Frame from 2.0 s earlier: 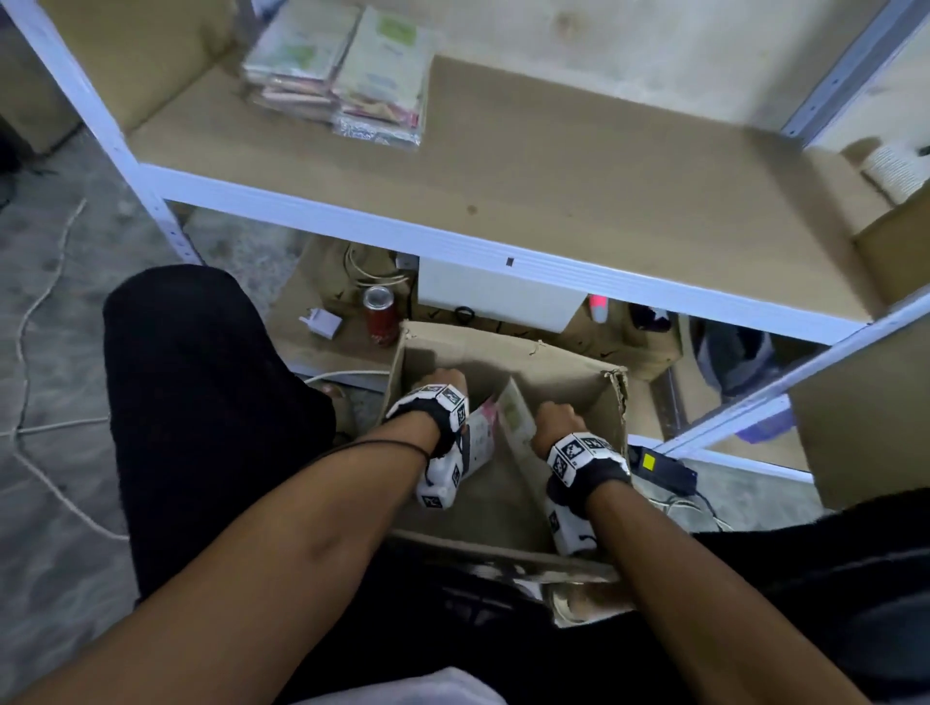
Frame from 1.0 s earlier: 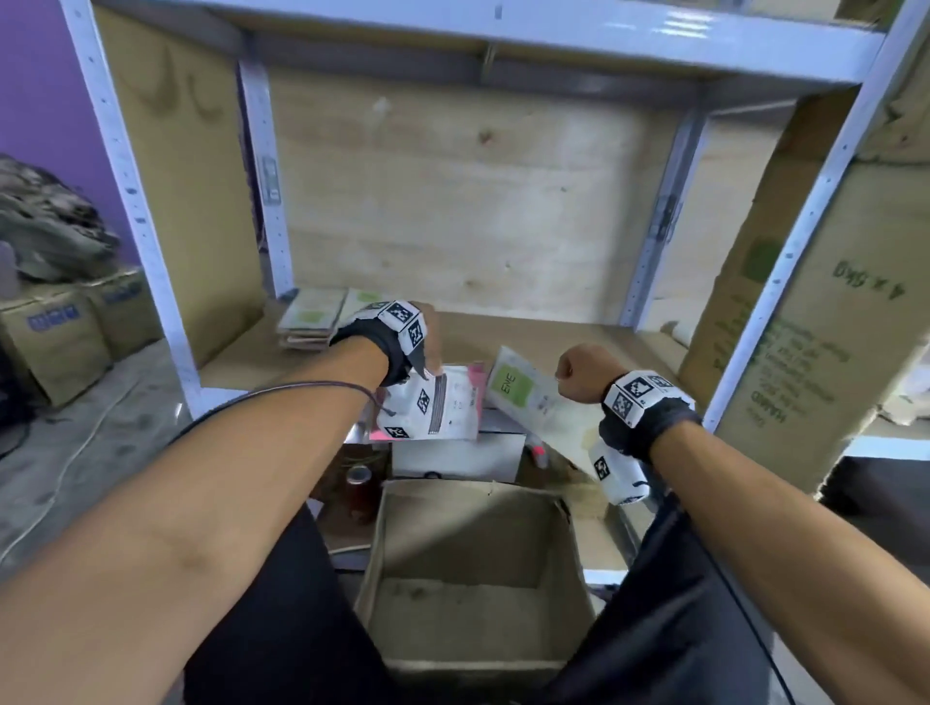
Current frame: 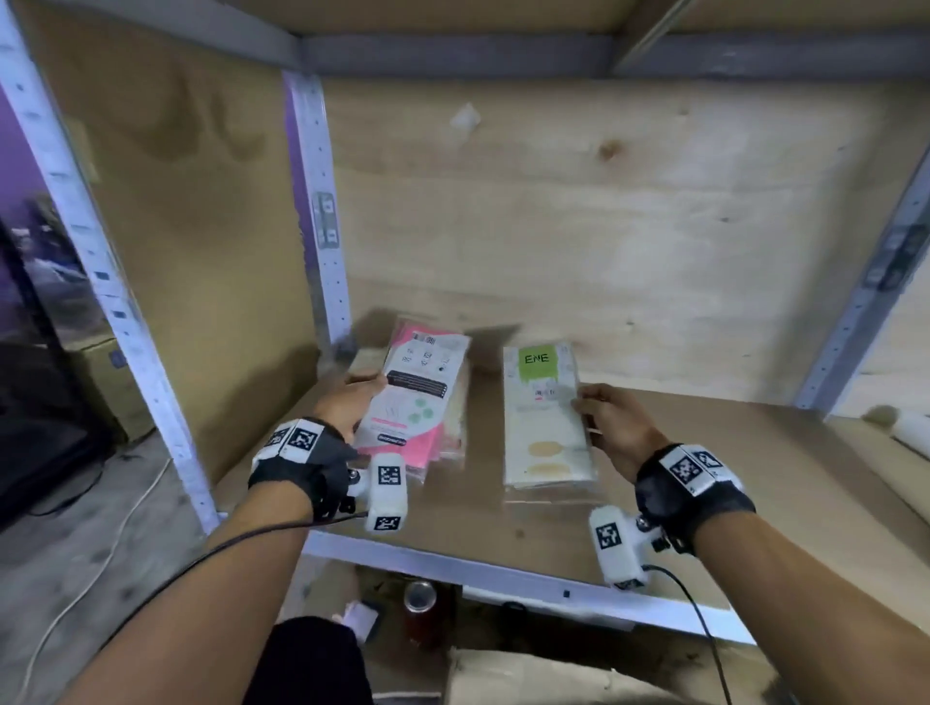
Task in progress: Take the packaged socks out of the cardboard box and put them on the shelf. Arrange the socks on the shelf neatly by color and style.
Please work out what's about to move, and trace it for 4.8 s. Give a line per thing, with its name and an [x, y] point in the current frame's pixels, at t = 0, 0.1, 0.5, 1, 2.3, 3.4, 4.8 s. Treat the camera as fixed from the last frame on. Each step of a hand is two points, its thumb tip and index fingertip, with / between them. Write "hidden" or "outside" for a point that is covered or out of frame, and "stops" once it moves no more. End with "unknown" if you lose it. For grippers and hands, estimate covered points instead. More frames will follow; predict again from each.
pink and white sock packets bundle: [414, 395] [394, 384] [368, 382] [379, 382] [365, 378] stops
green packet of beige socks: [543, 414] [517, 394] [438, 384] [428, 382] [528, 426] [607, 453] [641, 458]
left hand: [386, 385]/[391, 386] [367, 373]/[370, 370] [341, 374]/[345, 373] [367, 368]/[357, 375] [498, 387]/[480, 394] [558, 383]/[548, 387] [611, 465]/[575, 449]
right hand: [576, 406]/[572, 402] [549, 384]/[544, 381] [463, 377]/[465, 375] [423, 388]/[458, 381] [547, 440]/[562, 424] [646, 474]/[636, 454] [677, 480]/[680, 466]

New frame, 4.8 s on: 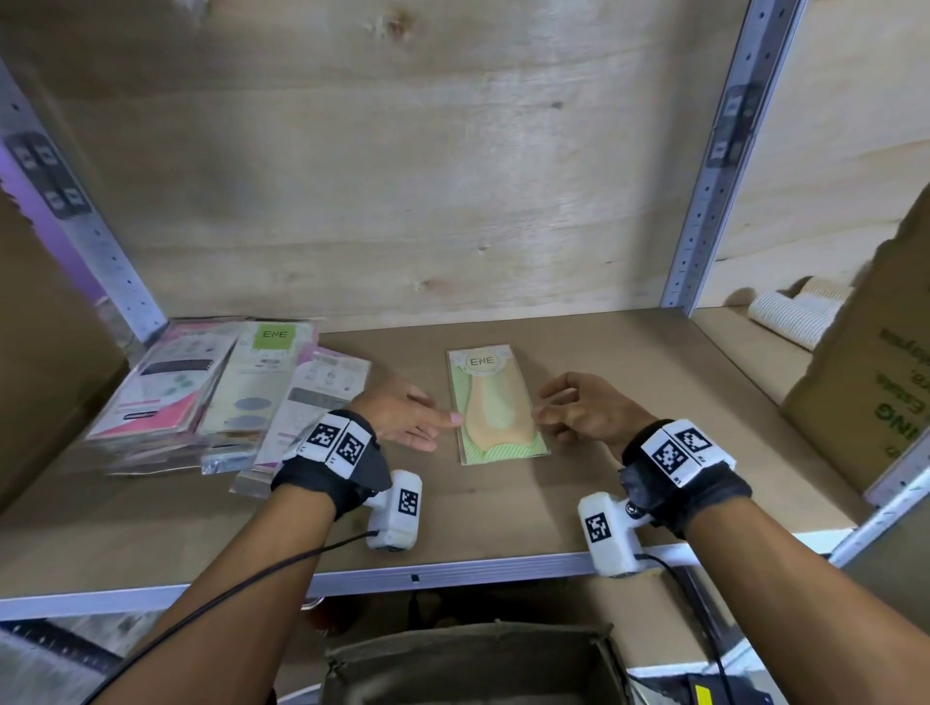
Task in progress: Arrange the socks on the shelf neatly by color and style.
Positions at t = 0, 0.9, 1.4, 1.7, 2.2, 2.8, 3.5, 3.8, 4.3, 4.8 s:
green packet of beige socks: [494, 403] [571, 372] [634, 360] [645, 356] [637, 353] [646, 358] stops
purple packet of beige stockings: [308, 411] [308, 411] [308, 411] [308, 411] [308, 411] [313, 421] [337, 409] [396, 408] [443, 414] [466, 441]
left hand: [462, 419]/[434, 404] [556, 388]/[545, 385] [624, 376]/[619, 371] [639, 372]/[632, 366] [559, 359]/[545, 359] [309, 358]/[310, 359] [302, 384]/[314, 378] [360, 420]/[375, 423] [394, 353]/[394, 356] [415, 378]/[421, 385]
right hand: [534, 418]/[541, 400] [604, 379]/[608, 372] [662, 362]/[665, 356] [681, 359]/[675, 352] [654, 347]/[643, 344] [408, 419]/[407, 406] [361, 401]/[356, 416] [420, 380]/[401, 408] [478, 415]/[477, 396] [509, 428]/[493, 410]

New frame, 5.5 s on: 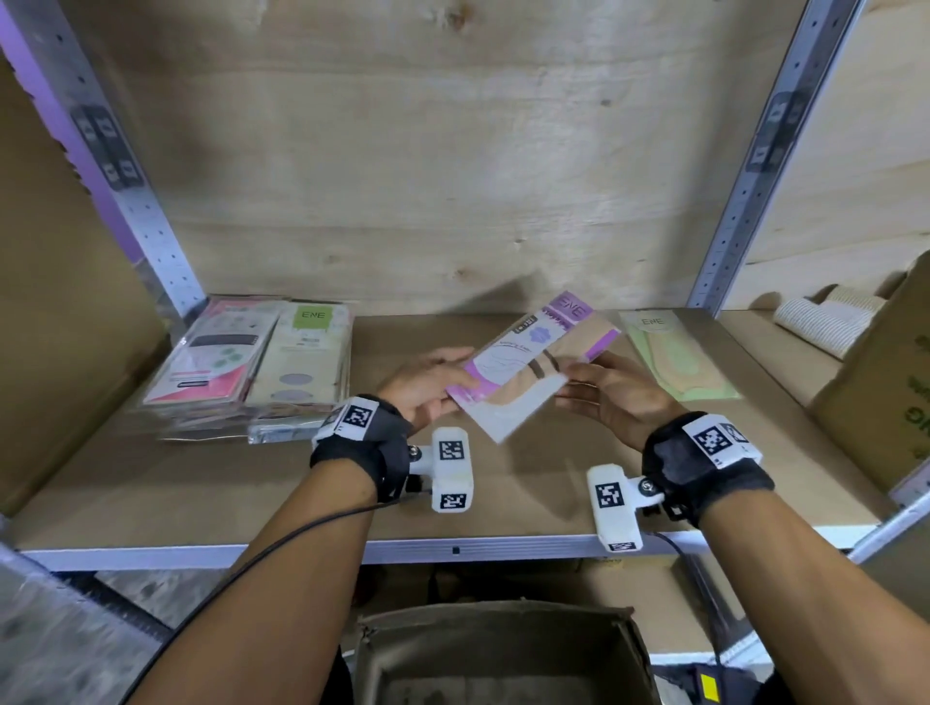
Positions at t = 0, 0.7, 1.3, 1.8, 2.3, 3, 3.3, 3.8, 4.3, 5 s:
purple packet of beige stockings: [532, 363] [517, 423] [518, 420] [527, 418] [545, 382] [535, 384] [533, 389] [554, 372] [588, 367] [590, 366]
left hand: [479, 389]/[481, 358] [454, 327]/[451, 333] [442, 317]/[434, 360] [438, 336]/[450, 355] [532, 385]/[529, 400] [513, 408]/[509, 400] [515, 406]/[492, 399] [534, 383]/[525, 382] [569, 376]/[561, 375] [511, 351]/[507, 349]
right hand: [562, 367]/[556, 360] [528, 397]/[511, 391] [536, 395]/[528, 385] [544, 392]/[538, 383] [559, 366]/[565, 362] [563, 417]/[563, 375] [564, 401]/[574, 380] [576, 390]/[585, 367] [603, 380]/[608, 364] [607, 370]/[607, 360]

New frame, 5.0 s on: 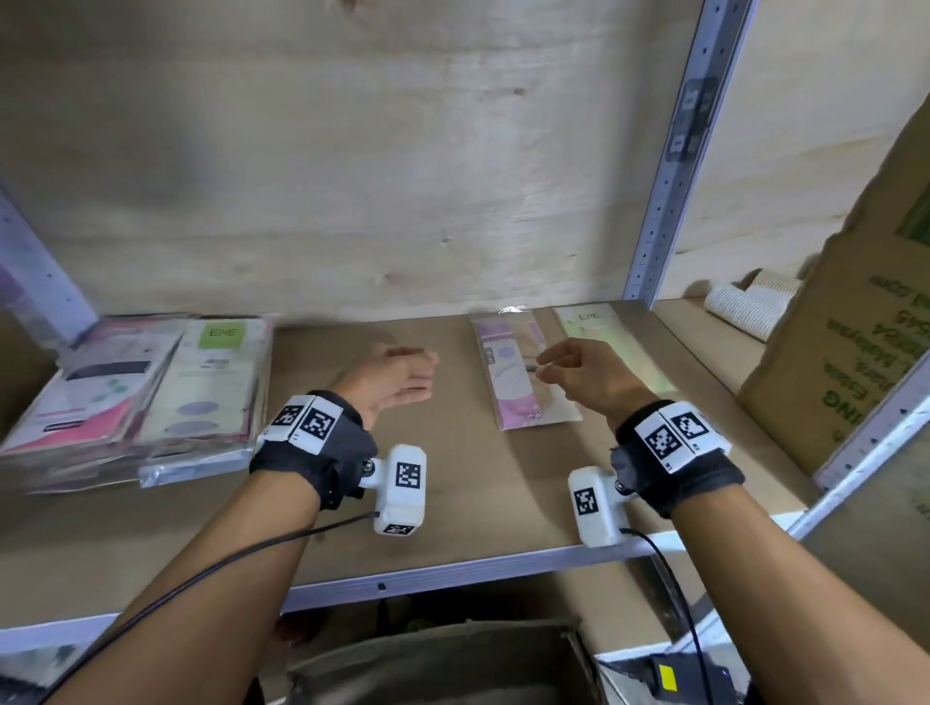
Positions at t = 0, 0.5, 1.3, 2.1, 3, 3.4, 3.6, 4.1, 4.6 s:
green packet of gray socks: [206, 379] [206, 379] [224, 384] [353, 364] [497, 363] [572, 335] [602, 329] [609, 340] [612, 347]
left hand: [436, 360]/[434, 357] [186, 358]/[191, 351] [157, 374]/[163, 368] [340, 330]/[342, 337] [488, 397]/[481, 373] [564, 381]/[563, 358] [604, 369]/[571, 344] [620, 374]/[580, 359] [604, 347]/[576, 352]
right hand: [538, 372]/[539, 362] [341, 397]/[332, 392] [245, 423]/[270, 408] [408, 434]/[390, 387] [518, 381]/[521, 373] [603, 367]/[595, 339] [637, 357]/[651, 341] [653, 367]/[654, 361] [649, 358]/[659, 351]

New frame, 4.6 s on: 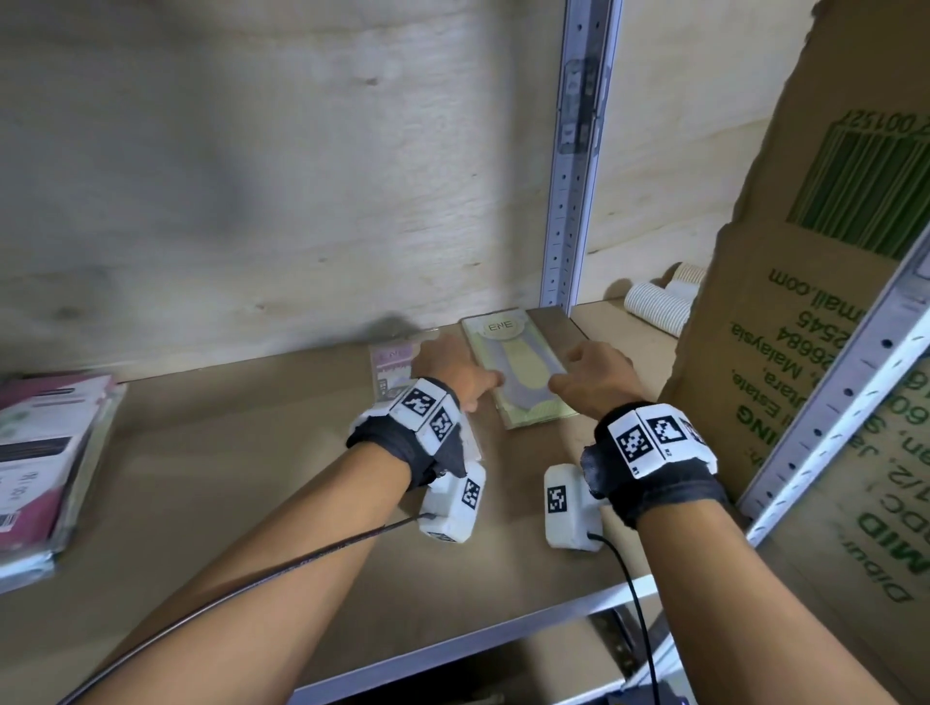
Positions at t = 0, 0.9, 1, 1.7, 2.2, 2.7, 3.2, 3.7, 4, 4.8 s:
pink packet of beige stockings: [35, 458] [35, 458] [24, 465] [130, 467] [211, 429] [308, 451] [335, 490] [314, 501] [320, 480] [218, 386]
left hand: [505, 370]/[477, 377] outside outside outside/[18, 460] [142, 406]/[152, 421] [239, 409]/[247, 403] [216, 402]/[221, 429] [183, 401]/[183, 470] [130, 397]/[189, 429] [215, 420]/[216, 410]
right hand: [558, 377]/[571, 367] [21, 462]/[58, 464] outside/[22, 473] [143, 497]/[145, 470] [270, 498]/[245, 464] [326, 466]/[337, 453] [365, 498]/[361, 473] [365, 506]/[349, 484] [356, 489]/[361, 473] [315, 419]/[310, 457]

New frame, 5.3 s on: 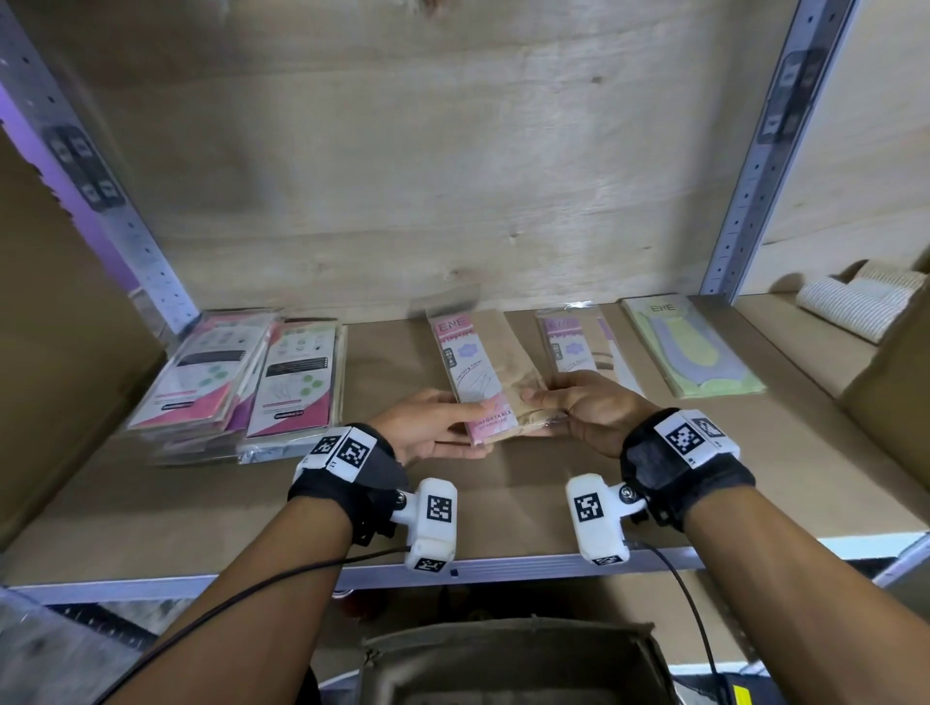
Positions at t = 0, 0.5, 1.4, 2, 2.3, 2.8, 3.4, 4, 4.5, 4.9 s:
pink packet of beige stockings: [491, 374] [491, 366] [472, 362] stops
pink packet of black stockings: [296, 378] [296, 378] [296, 378] [287, 380] [299, 383] [354, 350] [427, 357] [473, 415] [485, 404] [487, 397]
left hand: [495, 407]/[493, 408] [489, 406]/[472, 401] [451, 355]/[423, 380] [225, 361]/[234, 365] [217, 379]/[225, 381] [309, 382]/[316, 346] [398, 343]/[401, 341] [389, 334]/[392, 359] [389, 323]/[400, 366] [378, 319]/[401, 352]
right hand: [518, 396]/[513, 398] [522, 409]/[528, 390] [509, 376]/[516, 353] [286, 400]/[314, 390] [319, 409]/[331, 395] [367, 323]/[362, 322] [460, 392]/[446, 383] [519, 417]/[514, 409] [547, 403]/[537, 394] [554, 391]/[545, 388]

